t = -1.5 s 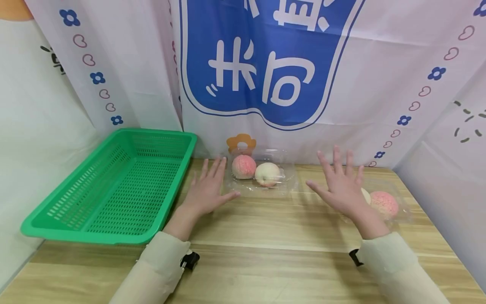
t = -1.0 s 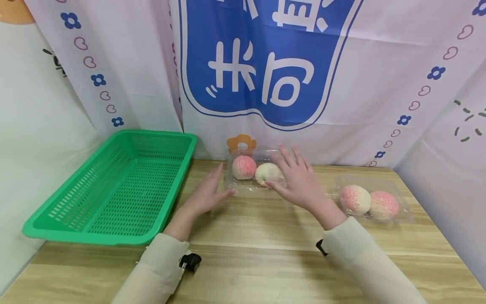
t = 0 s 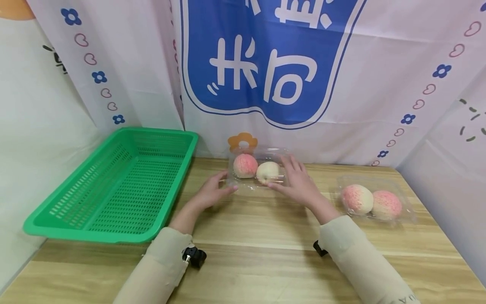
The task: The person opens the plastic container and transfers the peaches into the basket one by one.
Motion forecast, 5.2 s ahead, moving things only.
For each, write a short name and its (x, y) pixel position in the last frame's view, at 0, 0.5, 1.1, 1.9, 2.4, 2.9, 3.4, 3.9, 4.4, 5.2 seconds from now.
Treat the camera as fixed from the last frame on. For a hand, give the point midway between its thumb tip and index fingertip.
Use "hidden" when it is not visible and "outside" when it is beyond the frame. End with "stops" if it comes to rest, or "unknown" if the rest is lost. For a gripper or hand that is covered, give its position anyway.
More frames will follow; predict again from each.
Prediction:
clear plastic clamshell container: (260, 170) (259, 170) (261, 169) (268, 175) (269, 189) (269, 196) (266, 198) stops
cream and pink peach: (268, 173) (268, 174) (269, 173) (276, 181) (275, 199) (275, 205) (274, 202) stops
pink peach: (245, 165) (246, 166) (245, 166) (252, 170) (252, 182) (252, 189) (249, 191) (244, 190) stops
left hand: (226, 178) (227, 179) (228, 180) (232, 187) (231, 200) (230, 209) (226, 212) (221, 212) stops
right hand: (268, 169) (271, 173) (274, 173) (284, 180) (286, 196) (287, 204) (284, 207) (279, 205) (242, 201) (227, 204)

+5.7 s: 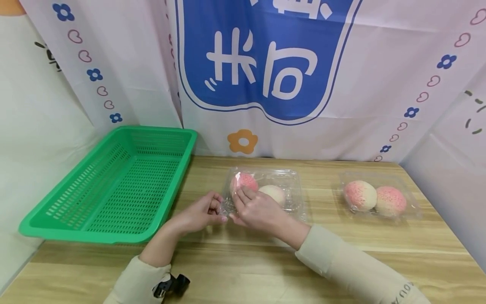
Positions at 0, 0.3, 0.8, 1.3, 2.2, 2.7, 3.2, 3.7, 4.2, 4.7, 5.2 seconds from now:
right hand: (226, 204) (225, 203) (227, 203) (238, 207) (287, 204) (290, 203) (291, 204) (291, 203) (293, 199) (297, 187) (298, 168)

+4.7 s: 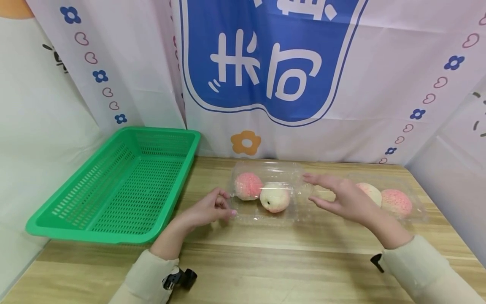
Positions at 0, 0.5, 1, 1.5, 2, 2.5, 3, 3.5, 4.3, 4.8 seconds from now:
left hand: (227, 205) (226, 205) (226, 205) (226, 205) (226, 205) (226, 205) (226, 205) (226, 206) (227, 204) (231, 182)
right hand: (300, 189) (301, 170) (301, 149) (299, 140) (297, 141) (294, 147) (305, 153) (298, 176) (293, 185) (294, 185)

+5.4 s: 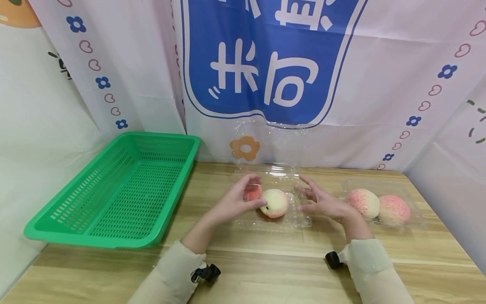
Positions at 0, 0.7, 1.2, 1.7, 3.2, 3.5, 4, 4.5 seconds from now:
cream and pink peach: (274, 203) (276, 204) (276, 210) (278, 211) (273, 206) (263, 205) (225, 188) (201, 162)
left hand: (257, 190) (271, 196) (273, 204) (274, 206) (270, 203) (262, 203) (224, 184) (200, 160)

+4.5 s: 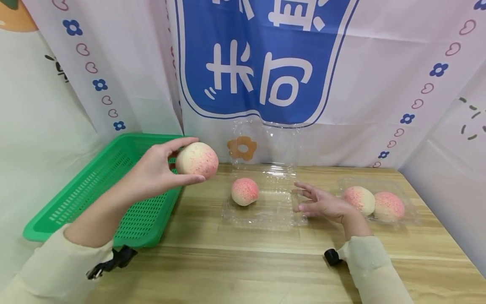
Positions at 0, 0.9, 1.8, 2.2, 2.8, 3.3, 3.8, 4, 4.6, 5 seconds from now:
cream and pink peach: (197, 162) (173, 139) (171, 154) (170, 166) (170, 172) stops
left hand: (197, 159) (170, 138) (168, 152) (170, 164) (170, 170) (169, 172) (169, 172) (169, 171) (172, 159) (177, 149)

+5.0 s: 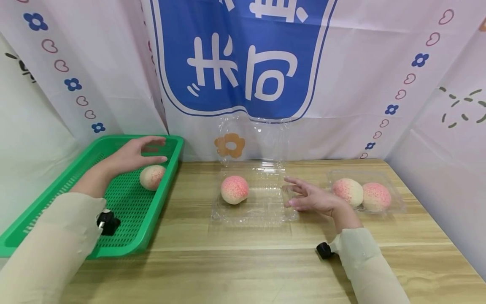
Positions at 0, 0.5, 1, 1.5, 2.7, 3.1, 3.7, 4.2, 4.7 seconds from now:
pink peach: (235, 190) (235, 190) (235, 190) (235, 190) (238, 193) (241, 196) (246, 198) (250, 201) (249, 201)
left hand: (161, 150) (189, 148) (221, 158) (244, 172) (242, 185) (239, 190) (240, 196) (245, 199) (244, 200)

